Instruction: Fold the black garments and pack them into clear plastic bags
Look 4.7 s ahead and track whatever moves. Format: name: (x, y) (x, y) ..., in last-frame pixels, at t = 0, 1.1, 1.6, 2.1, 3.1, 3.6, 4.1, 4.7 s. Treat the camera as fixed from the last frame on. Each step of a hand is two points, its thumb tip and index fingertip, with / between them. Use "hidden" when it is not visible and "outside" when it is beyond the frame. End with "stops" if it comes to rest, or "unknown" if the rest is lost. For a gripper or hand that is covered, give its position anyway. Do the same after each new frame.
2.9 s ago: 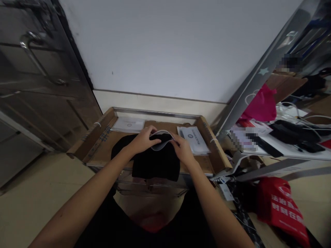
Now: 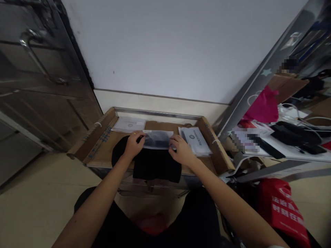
clear plastic bag with black garment: (158, 140) (159, 141) (159, 142) (158, 141) (155, 139) (154, 140) (153, 140) (166, 132)
left hand: (143, 138)/(146, 138) (160, 136)/(161, 131) (157, 139)/(161, 133) (147, 135)/(148, 130) (144, 132)/(145, 129) (142, 131)/(142, 127) (142, 131)/(142, 126) (137, 128)/(139, 124)
right hand: (171, 147)/(168, 145) (165, 140)/(162, 133) (164, 140)/(162, 133) (170, 139)/(168, 134) (171, 135)/(168, 134) (170, 134)/(169, 128) (162, 141)/(160, 138) (172, 140)/(174, 134)

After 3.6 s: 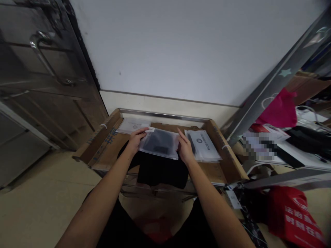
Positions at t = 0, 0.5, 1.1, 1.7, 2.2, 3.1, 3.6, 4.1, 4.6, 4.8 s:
clear plastic bag with black garment: (159, 143) (159, 143) (172, 136) (202, 145) stops
black garment: (159, 167) (159, 167) (159, 167) (159, 167) (159, 167) (157, 160) (155, 158) (155, 158) (160, 161) (159, 161)
left hand: (147, 134)/(147, 129) (147, 134)/(147, 129) (142, 131)/(144, 127) (144, 132)/(146, 130) (147, 134)/(149, 132) (141, 138)/(142, 136) (128, 151)/(120, 149) (129, 136)/(125, 134) (143, 137)/(142, 135) (142, 139)/(138, 137)
right hand: (177, 137)/(176, 131) (169, 145)/(167, 141) (179, 145)/(181, 138) (201, 150)/(201, 157) (197, 160)/(200, 166) (162, 145)/(165, 136) (162, 145)/(165, 135) (174, 136)/(174, 131) (174, 136)/(173, 131) (173, 138)/(173, 131)

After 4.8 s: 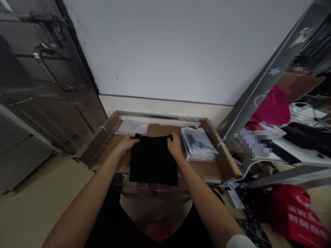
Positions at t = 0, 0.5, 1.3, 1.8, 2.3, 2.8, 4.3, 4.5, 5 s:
black garment: (154, 159) (154, 157) (155, 147) (155, 148) (156, 148) (154, 148) (161, 148) stops
left hand: (139, 140)/(136, 138) (144, 132)/(142, 134) (133, 148)/(140, 144) (144, 143)/(148, 142) (150, 145)/(152, 139) (145, 145)/(142, 140) (160, 141)/(157, 139) (160, 141)/(159, 140) (156, 141)/(158, 142)
right hand: (170, 138)/(170, 132) (171, 138)/(168, 135) (177, 150)/(171, 151) (167, 152)/(162, 147) (159, 149)/(166, 138) (159, 151)/(168, 138) (172, 147)/(170, 137) (172, 146)/(171, 137) (170, 145)/(172, 137)

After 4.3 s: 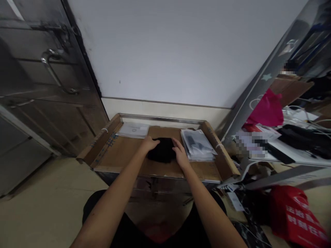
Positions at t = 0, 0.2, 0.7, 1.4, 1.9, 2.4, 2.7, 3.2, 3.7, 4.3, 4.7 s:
black garment: (162, 149) (162, 149) (161, 151) (157, 144) (163, 144) (163, 140) (162, 139) (156, 145) (160, 143) (163, 141) (163, 142)
clear plastic bag: (133, 130) (133, 130) (133, 130) (133, 130) (133, 130) (133, 130) (134, 129) (146, 128) (146, 130) (149, 131) (155, 132)
left hand: (160, 142)/(158, 141) (161, 143)/(160, 141) (157, 143)/(159, 143) (155, 143)/(156, 140) (146, 137)/(146, 135) (126, 136)/(129, 133) (128, 135)/(129, 135) (143, 136)/(145, 137) (150, 138)/(150, 138) (156, 137)/(155, 140) (158, 138)/(157, 140)
right hand: (173, 148)/(171, 138) (172, 147)/(172, 139) (170, 146)/(172, 138) (173, 139)/(168, 141) (168, 145)/(166, 141) (168, 138)/(165, 137) (167, 137)/(164, 135) (161, 143)/(161, 139) (163, 142)/(165, 135) (165, 138)/(165, 134) (163, 137)/(160, 136)

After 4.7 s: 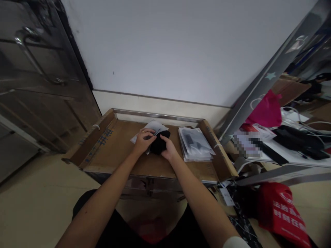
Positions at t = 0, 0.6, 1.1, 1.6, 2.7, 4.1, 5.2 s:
black garment: (160, 141) (159, 141) (158, 145) (156, 140) (151, 140) stops
left hand: (155, 136)/(154, 139) (157, 138)/(155, 141) (159, 140)/(156, 143) (153, 134)/(151, 138) (149, 140)/(153, 139) (147, 142)/(148, 136) (144, 138)/(143, 141)
right hand: (160, 136)/(158, 135) (158, 141)/(157, 137) (155, 140)/(154, 136) (159, 138)/(158, 136) (162, 137)/(160, 135) (166, 135)/(167, 138) (163, 137)/(163, 140)

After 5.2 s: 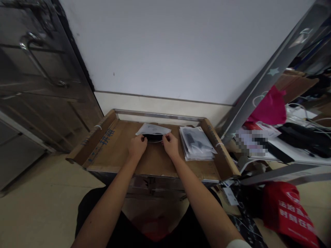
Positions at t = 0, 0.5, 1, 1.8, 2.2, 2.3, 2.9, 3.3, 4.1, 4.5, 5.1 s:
black garment: (154, 137) (153, 136) (153, 137) (153, 135) (154, 136) (154, 136) (157, 135) (155, 135) (164, 132) (163, 132) (160, 132)
clear plastic bag: (154, 132) (153, 131) (153, 131) (154, 130) (154, 130) (154, 130) (156, 130) (156, 129) (162, 131) stops
left hand: (145, 138)/(144, 140) (146, 138)/(146, 132) (145, 138)/(146, 139) (146, 137)/(144, 134) (147, 135)/(148, 135) (148, 134)/(150, 135) (153, 136)/(154, 138) (142, 135)/(142, 135) (148, 136)/(151, 136) (147, 135)/(151, 136) (142, 134)/(146, 134)
right hand: (164, 136)/(164, 139) (163, 137)/(163, 140) (163, 137)/(163, 140) (163, 137)/(163, 139) (163, 137)/(163, 140) (163, 137)/(163, 139) (167, 136)/(167, 138) (169, 136)/(169, 137) (153, 137)/(150, 135) (152, 137)/(150, 136) (157, 138)/(155, 138)

